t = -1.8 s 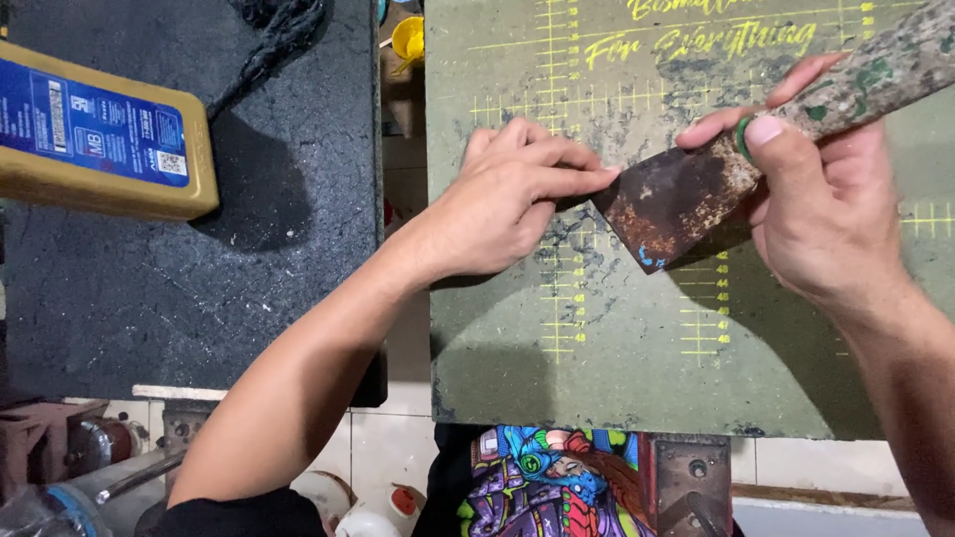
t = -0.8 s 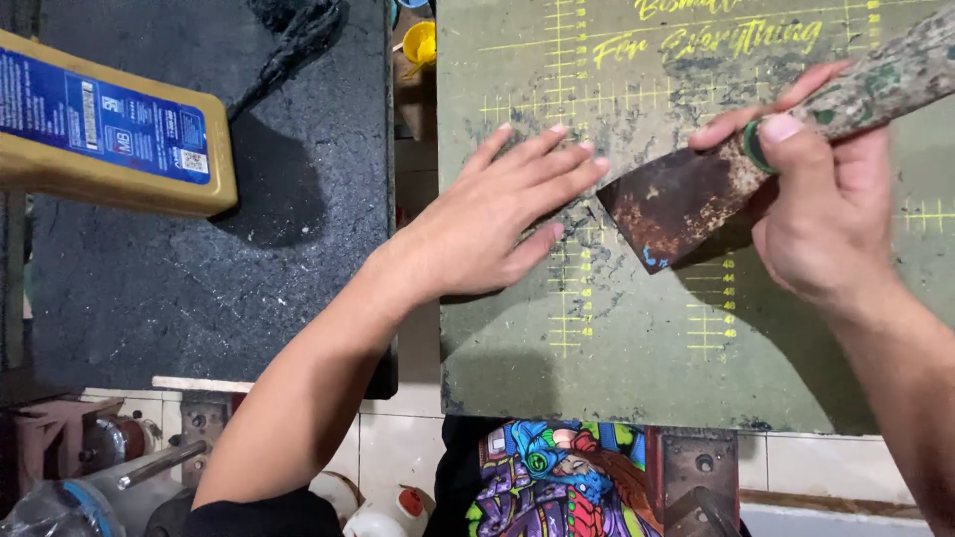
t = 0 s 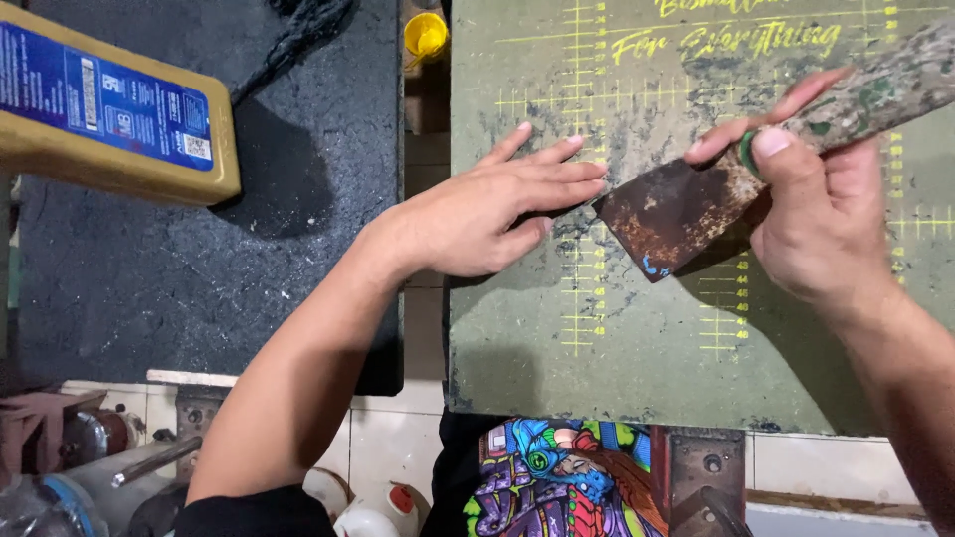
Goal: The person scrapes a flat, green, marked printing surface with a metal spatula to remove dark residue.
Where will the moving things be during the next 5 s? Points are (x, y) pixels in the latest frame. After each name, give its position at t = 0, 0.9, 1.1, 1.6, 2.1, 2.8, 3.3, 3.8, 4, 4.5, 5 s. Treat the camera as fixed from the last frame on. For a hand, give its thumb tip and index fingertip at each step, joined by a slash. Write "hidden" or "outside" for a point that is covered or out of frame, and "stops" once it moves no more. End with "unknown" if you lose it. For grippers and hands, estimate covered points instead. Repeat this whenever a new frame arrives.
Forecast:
rusty metal spatula with a paint-crusted green handle: (754, 155) (763, 154) (765, 153) (784, 141) (759, 154) (750, 152) (800, 132) (747, 155) (739, 160) (765, 152) (756, 158)
left hand: (534, 222)/(606, 185) (528, 215)/(603, 168) (524, 214)/(603, 169) (542, 221)/(606, 161) (541, 227)/(610, 165) (539, 232)/(612, 181) (543, 230)/(617, 168) (539, 237)/(612, 190) (536, 236)/(605, 200) (537, 239)/(611, 173) (535, 246)/(614, 204)
right hand: (768, 129)/(779, 114) (782, 124)/(797, 104) (783, 124)/(789, 107) (813, 109)/(825, 91) (776, 122)/(789, 105) (765, 121)/(776, 105) (842, 94)/(842, 78) (758, 130)/(775, 110) (743, 134)/(761, 118) (780, 120)/(788, 105) (767, 125)/(785, 105)

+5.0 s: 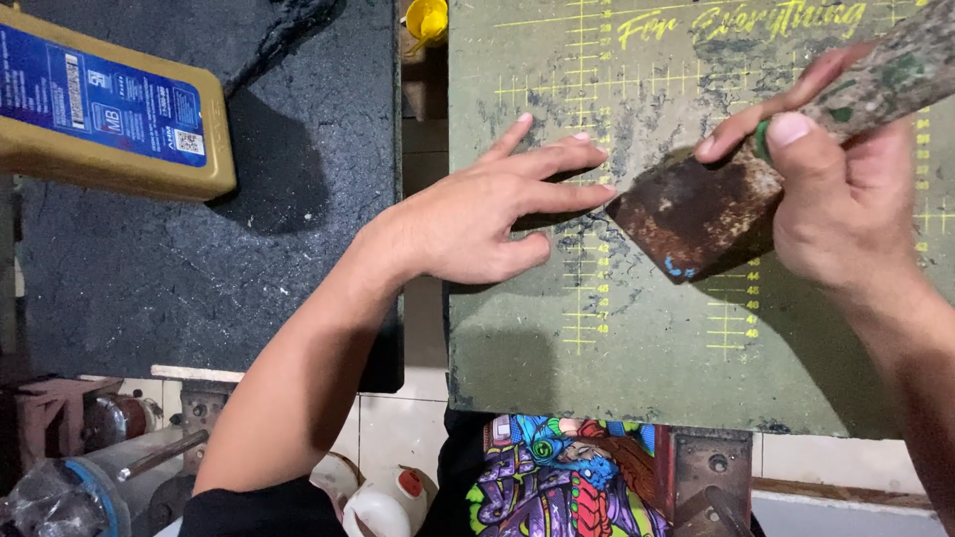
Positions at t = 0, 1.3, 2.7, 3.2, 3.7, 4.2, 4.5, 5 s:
rusty metal spatula with a paint-crusted green handle: (767, 146) (758, 149) (791, 128) (768, 135) (797, 121) (742, 144) (759, 142) (747, 143)
left hand: (532, 240)/(615, 196) (537, 230)/(611, 204) (533, 224)/(614, 162) (528, 216)/(616, 165) (531, 219)/(616, 159) (531, 229)/(619, 163) (533, 223)/(616, 160) (539, 220)/(618, 159)
right hand: (780, 111)/(800, 88) (771, 116)/(791, 97) (821, 86)/(828, 76) (786, 103)/(806, 84) (831, 81)/(844, 67) (750, 114)/(761, 102) (779, 93)/(788, 96) (764, 112)/(771, 105)

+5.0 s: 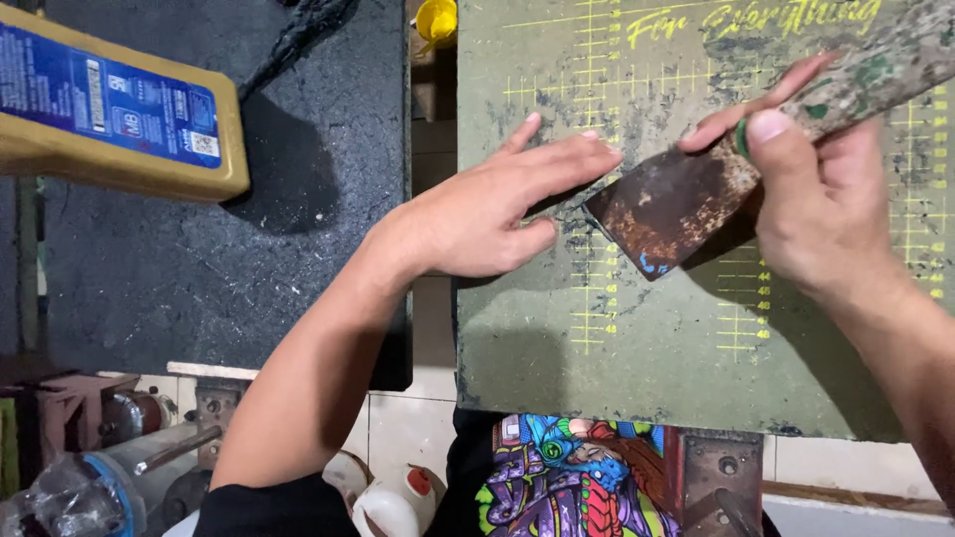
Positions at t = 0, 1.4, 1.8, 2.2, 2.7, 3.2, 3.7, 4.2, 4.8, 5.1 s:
rusty metal spatula with a paint-crusted green handle: (748, 143) (824, 136) (805, 145) (796, 143) (795, 143) (795, 142) (762, 143) outside (482, 13) outside
left hand: (538, 221)/(618, 160) (588, 302)/(603, 213) (587, 351)/(607, 259) (595, 253)/(592, 227) (561, 199)/(580, 213) (463, 59)/(466, 56) (529, 156)/(502, 153) (342, 40)/(332, 12) (346, 34)/(331, 31) (440, 78)/(410, 40)
right hand: (764, 112)/(772, 105) (849, 100)/(845, 82) (828, 107)/(820, 90) (817, 105)/(825, 79) (811, 103)/(808, 70) (811, 100)/(811, 74) (739, 118)/(754, 45) outside outside outside

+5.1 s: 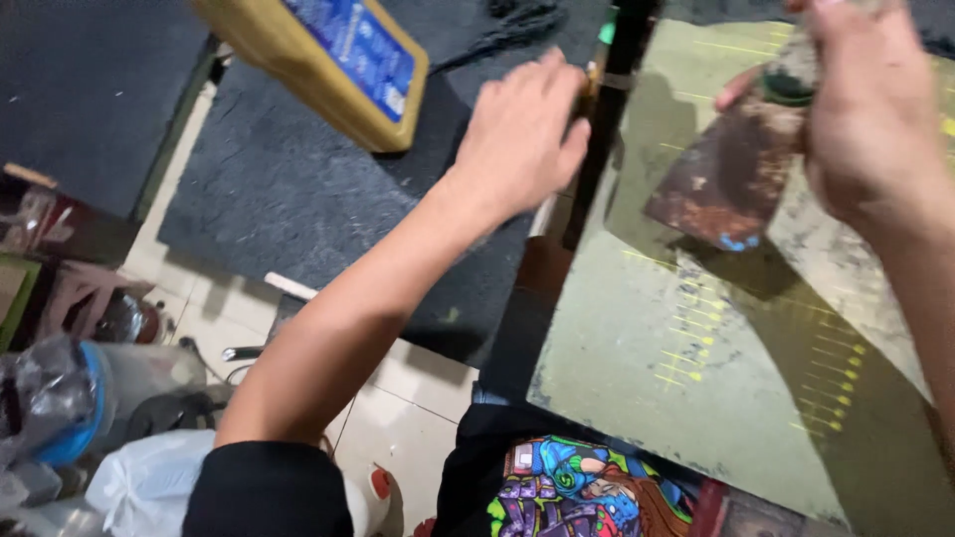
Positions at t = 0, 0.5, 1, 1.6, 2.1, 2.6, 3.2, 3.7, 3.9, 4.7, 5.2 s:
rusty metal spatula with a paint-crusted green handle: (786, 87) (881, 282) (847, 258) (806, 153) (811, 123) (779, 81) (777, 68) (736, 80) (729, 66) (857, 156) (880, 111)
left hand: (583, 128)/(571, 89) (698, 356)/(725, 257) (712, 312)/(711, 276) (695, 109)/(729, 46) (689, 108)/(733, 3) (682, 110)/(673, 36) (672, 107)/(669, 24) (658, 126)/(649, 24) (655, 126)/(645, 23) (753, 111)/(793, 37) (738, 58)/outside
right hand: outside (872, 276)/outside (858, 389)/(855, 313) (791, 232)/(829, 160) (784, 192)/(829, 134) (773, 107)/(805, 124) (781, 84)/(783, 93) (726, 111)/(769, 130) (750, 100)/(758, 110) (851, 218)/(875, 163) (863, 149)/(885, 160)

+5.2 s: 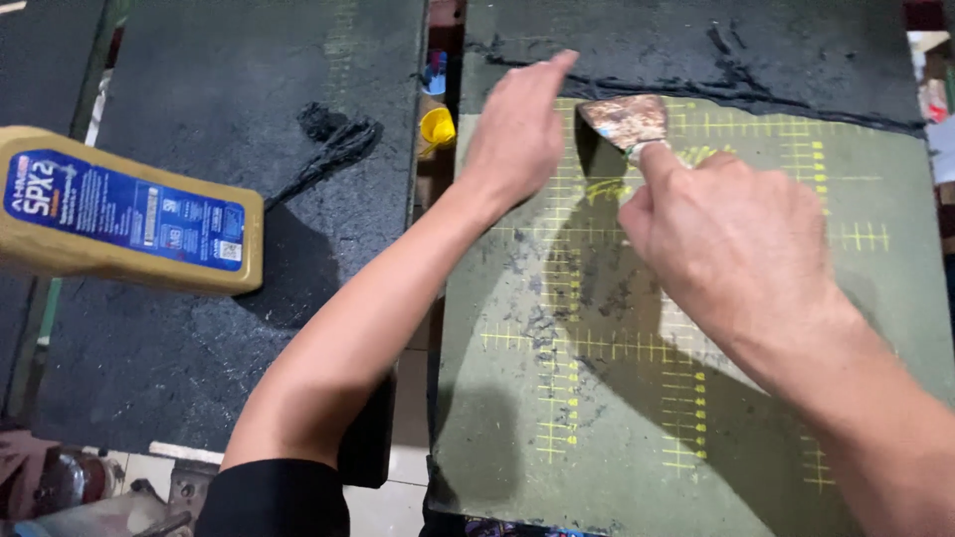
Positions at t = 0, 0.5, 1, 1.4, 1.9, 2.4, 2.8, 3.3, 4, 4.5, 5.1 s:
rusty metal spatula with a paint-crusted green handle: (648, 152) (665, 147) (650, 145) (661, 134) (700, 165) (732, 150) (788, 222) (799, 198) (846, 177) (867, 191) (949, 226)
left hand: (546, 112)/(572, 55) (566, 118)/(598, 45) (619, 141)/(621, 96) (632, 134)/(635, 79) (654, 126)/(670, 39) (671, 115)/(681, 36) (709, 148)/(733, 96) (750, 172)/(757, 126) (762, 146)/(784, 66) (753, 169)/(791, 67) (787, 182)/(814, 128)
right hand: (641, 189)/(670, 189) (660, 185)/(677, 173) (648, 197)/(670, 198) (663, 181)/(662, 170) (695, 210)/(706, 176) (745, 188)/(758, 161) (785, 271)/(810, 220) (786, 269)/(805, 211) (814, 244)/(840, 190) (885, 247)/(869, 239) (929, 279)/(952, 259)

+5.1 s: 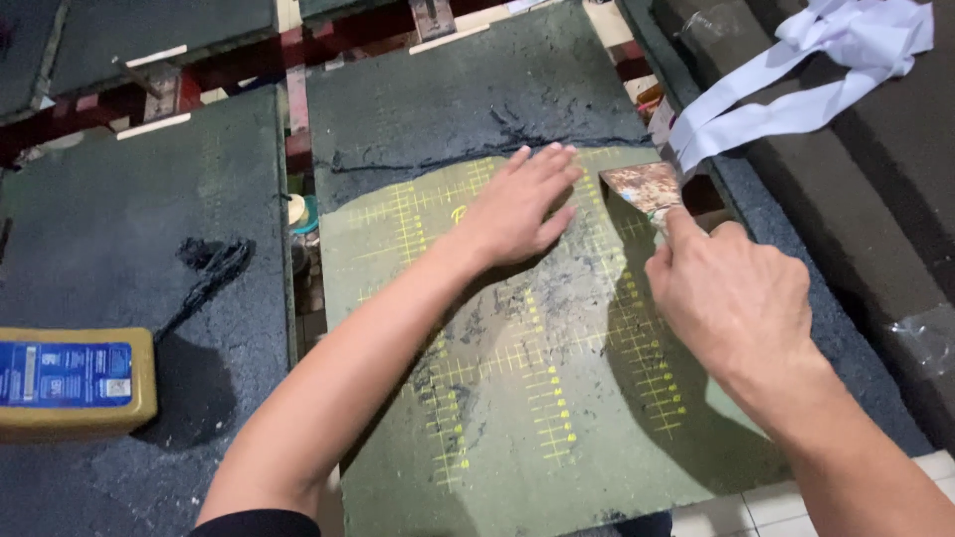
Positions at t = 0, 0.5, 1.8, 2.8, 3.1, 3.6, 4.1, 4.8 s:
rusty metal spatula with a paint-crusted green handle: (666, 213) (680, 205) (615, 188) (580, 190) (575, 206) (562, 196) (564, 206) (542, 221)
left hand: (578, 210)/(585, 169) (637, 146)/(627, 151) (526, 209)/(533, 180) (509, 201)/(519, 169) (528, 224)/(542, 185) (532, 224)/(538, 170) (514, 213)/(526, 183) (471, 185)/(475, 141)
right hand: (667, 251)/(682, 233) (681, 241)/(692, 205) (622, 217)/(642, 223) (593, 215)/(610, 228) (581, 237)/(598, 231) (569, 237)/(574, 208) (571, 235)/(585, 218) (559, 254)/(558, 224)

